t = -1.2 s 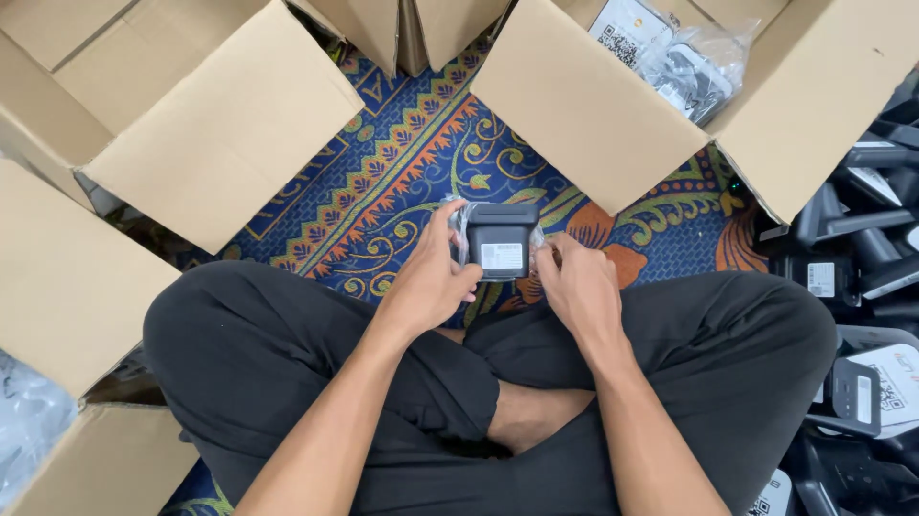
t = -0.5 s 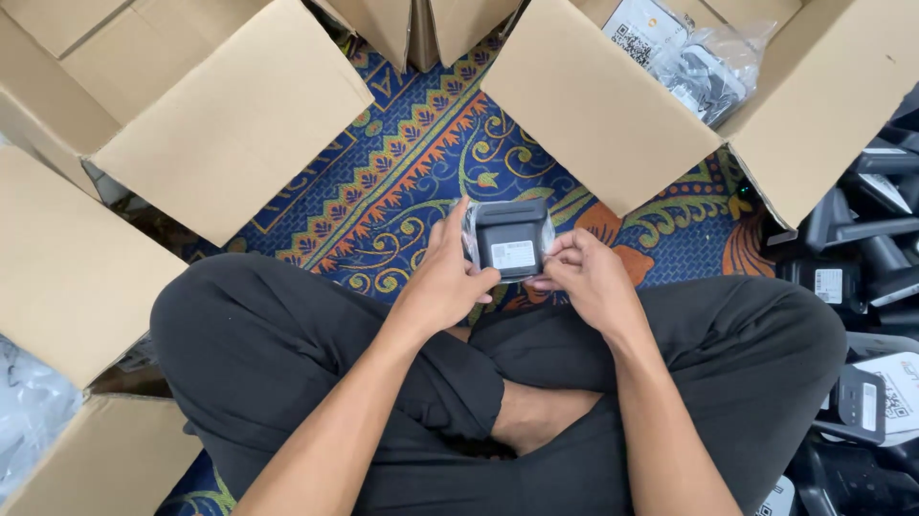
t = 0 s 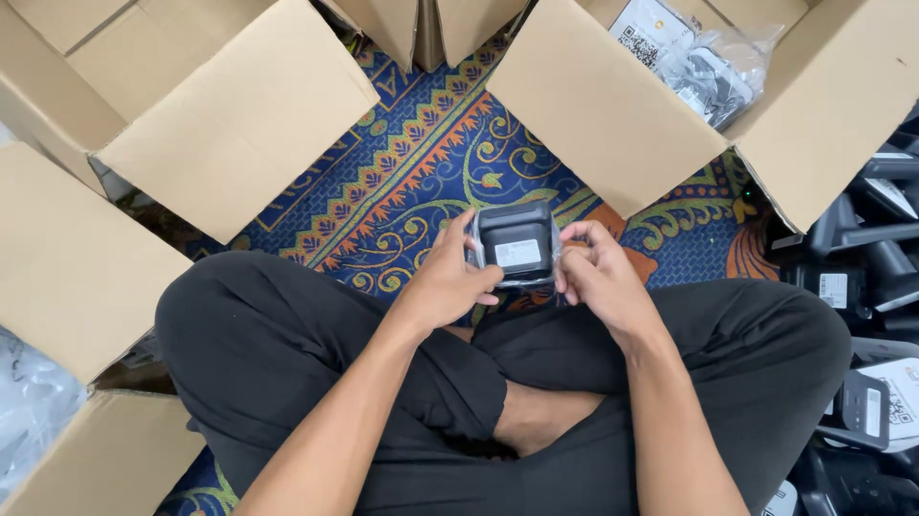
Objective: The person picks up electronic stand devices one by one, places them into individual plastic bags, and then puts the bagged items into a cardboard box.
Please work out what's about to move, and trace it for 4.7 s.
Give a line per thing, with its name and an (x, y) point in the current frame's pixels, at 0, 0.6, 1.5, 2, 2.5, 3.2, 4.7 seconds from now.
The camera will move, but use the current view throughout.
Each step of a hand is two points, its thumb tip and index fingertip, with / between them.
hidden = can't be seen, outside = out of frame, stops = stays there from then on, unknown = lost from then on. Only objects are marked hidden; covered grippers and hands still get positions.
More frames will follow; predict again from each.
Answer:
black electronic stand device: (515, 242) (522, 251) (530, 253) (519, 241) (526, 256) (544, 278) (545, 312)
clear plastic bag: (515, 248) (519, 253) (533, 250) (536, 225) (536, 245) (546, 258) (545, 306)
left hand: (498, 272)/(472, 209) (493, 267)/(484, 215) (498, 260)/(512, 253) (483, 231)/(494, 228) (518, 268)/(458, 171) (545, 249)/(542, 227) (539, 299)/(529, 270)
right hand: (562, 257)/(561, 241) (558, 238)/(563, 242) (576, 236)/(580, 227) (619, 226)/(636, 215) (621, 246)/(634, 214) (589, 241)/(613, 188) (592, 274)/(579, 272)

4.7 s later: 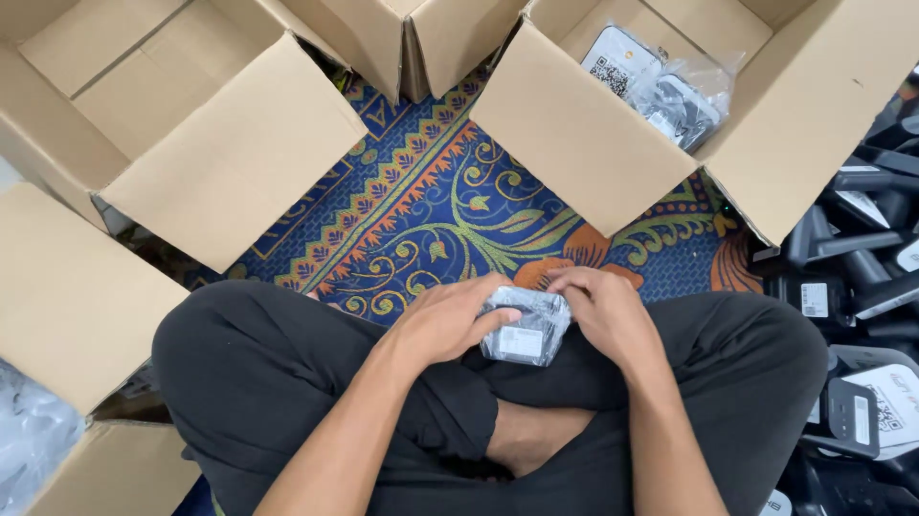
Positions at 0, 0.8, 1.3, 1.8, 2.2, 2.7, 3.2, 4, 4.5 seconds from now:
black electronic stand device: (524, 328) (525, 319) (670, 160) (716, 32) (663, 64) (640, 73) (640, 72) (663, 57) (663, 57)
clear plastic bag: (524, 322) (525, 313) (674, 149) (720, 28) (666, 55) (647, 62) (645, 65) (666, 51) (666, 51)
left hand: (516, 315)/(506, 288) (517, 297)/(496, 292) (680, 116)/(649, 87) outside (660, 33)/(636, 14) (613, 48)/(614, 30) (623, 54)/(608, 44) (623, 57)/(614, 8) (556, 197)/(544, 168)
right hand: (570, 289)/(557, 288) (547, 303)/(548, 292) (715, 149)/(728, 121) (766, 12)/(773, 7) (689, 56)/(713, 39) (657, 76)/(677, 54) (664, 76)/(678, 57) (787, 107)/(787, 82) (595, 216)/(595, 179)

